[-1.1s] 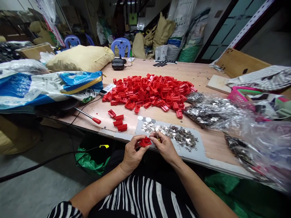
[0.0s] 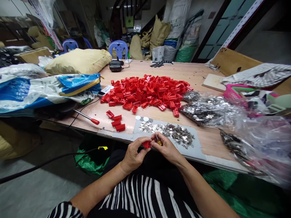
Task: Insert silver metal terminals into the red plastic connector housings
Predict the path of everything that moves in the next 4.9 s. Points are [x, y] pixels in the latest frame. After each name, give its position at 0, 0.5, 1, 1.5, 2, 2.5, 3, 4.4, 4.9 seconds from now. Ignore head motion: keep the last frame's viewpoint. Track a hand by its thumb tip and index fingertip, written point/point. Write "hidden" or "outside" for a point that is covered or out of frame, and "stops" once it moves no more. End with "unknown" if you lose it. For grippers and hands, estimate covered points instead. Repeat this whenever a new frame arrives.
red plastic connector housing: [146, 145] [146, 141] [143, 138] [143, 138] [143, 138] [144, 141] [145, 143] hidden hidden
small yellow-handled screwdriver: [159, 141] [161, 139] [155, 143] [152, 144] [149, 143] [152, 145] hidden hidden hidden
left hand: [148, 148]/[151, 139] [147, 145]/[147, 133] [147, 143]/[146, 133] [146, 144]/[148, 134] [147, 143]/[148, 135] [142, 135]/[140, 138] [143, 136]/[145, 138] [138, 117]/[137, 111] [137, 114]/[136, 113]
right hand: [150, 141]/[151, 140] [155, 140]/[155, 140] [154, 144]/[150, 140] [153, 144]/[149, 144] [151, 143]/[148, 145] [153, 145]/[148, 136] [151, 146]/[144, 141] unknown

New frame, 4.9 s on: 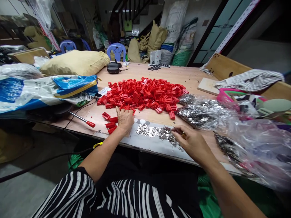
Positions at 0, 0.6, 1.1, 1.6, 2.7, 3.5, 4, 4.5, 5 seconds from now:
red plastic connector housing: hidden [139, 136] [140, 141] [140, 143] [142, 146] [145, 147] [147, 155] [147, 157] [140, 146]
small yellow-handled screwdriver: hidden hidden hidden [161, 139] [153, 146] [158, 146] [158, 151] [158, 153] [158, 146]
left hand: [134, 116]/[133, 115] [140, 139]/[136, 140] [141, 145]/[138, 137] [141, 146]/[140, 137] [144, 148]/[145, 143] [146, 151]/[147, 146] [149, 159]/[150, 152] [149, 163]/[147, 154] [143, 150]/[139, 143]
right hand: [173, 132]/[171, 132] [160, 131]/[161, 132] [161, 130]/[161, 132] [160, 139]/[159, 141] [152, 145]/[148, 147] [150, 145]/[152, 146] [151, 153]/[151, 149] [154, 158]/[151, 153] [153, 136]/[152, 136]

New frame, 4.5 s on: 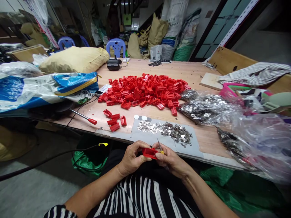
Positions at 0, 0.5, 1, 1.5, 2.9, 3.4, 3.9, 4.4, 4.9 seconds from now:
red plastic connector housing: [150, 153] [143, 142] [142, 139] [143, 140] [144, 140] [143, 138] [143, 139] [141, 138] [143, 140]
small yellow-handled screwdriver: [161, 149] [160, 142] [160, 136] [151, 144] [157, 142] [151, 144] [148, 143] hidden hidden
left hand: [151, 159]/[149, 150] [145, 146]/[141, 139] [143, 140]/[141, 133] [142, 139]/[144, 130] [147, 144]/[146, 131] [147, 143]/[149, 135] [147, 144]/[149, 136] [147, 143]/[145, 136] [141, 135]/[142, 136]
right hand: [157, 153]/[154, 149] [155, 132]/[154, 133] [152, 135]/[153, 137] [150, 144]/[148, 147] [155, 143]/[150, 137] [153, 144]/[149, 143] [152, 143]/[148, 143] [153, 142]/[148, 140] [151, 145]/[145, 135]

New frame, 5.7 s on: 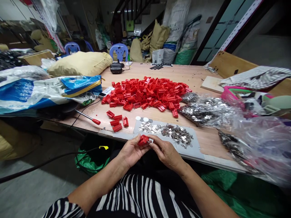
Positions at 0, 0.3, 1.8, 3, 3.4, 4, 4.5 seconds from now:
red plastic connector housing: [144, 141] [146, 141] [127, 127] stops
red plastic connector housing: [175, 113] [175, 113] [144, 135] [143, 140] [143, 140] [147, 144] [148, 144]
small yellow-handled screwdriver: hidden hidden hidden hidden [163, 133] [156, 141] [157, 142]
left hand: [141, 134]/[144, 136] [143, 136]/[143, 138] [143, 137]/[142, 130] [142, 142]/[142, 135] [140, 138]/[143, 135] [145, 139]/[150, 140] [147, 139]/[150, 138]
right hand: [151, 144]/[145, 136] [154, 137]/[147, 137] [157, 142]/[152, 140] [158, 132]/[158, 132] [158, 132]/[157, 132] [149, 141]/[151, 141] [151, 142]/[153, 143]

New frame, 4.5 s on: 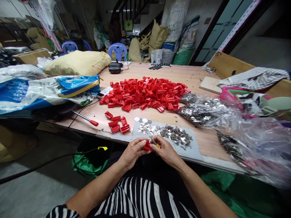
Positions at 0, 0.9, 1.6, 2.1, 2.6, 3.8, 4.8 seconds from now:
small yellow-handled screwdriver: [156, 144] [165, 140] hidden hidden hidden [178, 146] outside
clear plastic bag of dark metal parts: [256, 148] [256, 148] [256, 148] [256, 148] [256, 148] [256, 148] [285, 158]
left hand: [146, 141]/[149, 139] [146, 140]/[145, 139] [147, 142]/[147, 141] [147, 142]/[146, 141] [146, 142]/[145, 140] [146, 143]/[146, 141] [145, 147]/[143, 143]
right hand: [150, 143]/[152, 145] [167, 140]/[164, 140] [163, 139]/[161, 139] [167, 136]/[165, 136] [169, 142]/[168, 142] [170, 145]/[167, 143] outside

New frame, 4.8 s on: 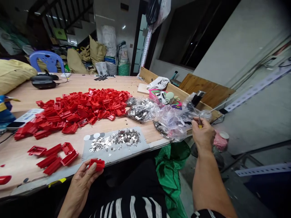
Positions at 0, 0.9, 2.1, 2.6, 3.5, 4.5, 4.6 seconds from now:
small yellow-handled screwdriver: [200, 124] [158, 132] [147, 142] [145, 141] [110, 159] [111, 158] [112, 157]
clear plastic bag of dark metal parts: [175, 124] [169, 125] [163, 126] stops
left hand: [97, 164]/[96, 160] [94, 161]/[94, 159] [95, 161]/[96, 160] [99, 163]/[96, 157] [105, 167]/[101, 157] stops
right hand: [193, 120]/[193, 118] [154, 128]/[154, 125] [143, 142]/[142, 143] [140, 141]/[140, 140] [108, 159]/[104, 163] [106, 162]/[105, 166] [108, 159]/[105, 160]

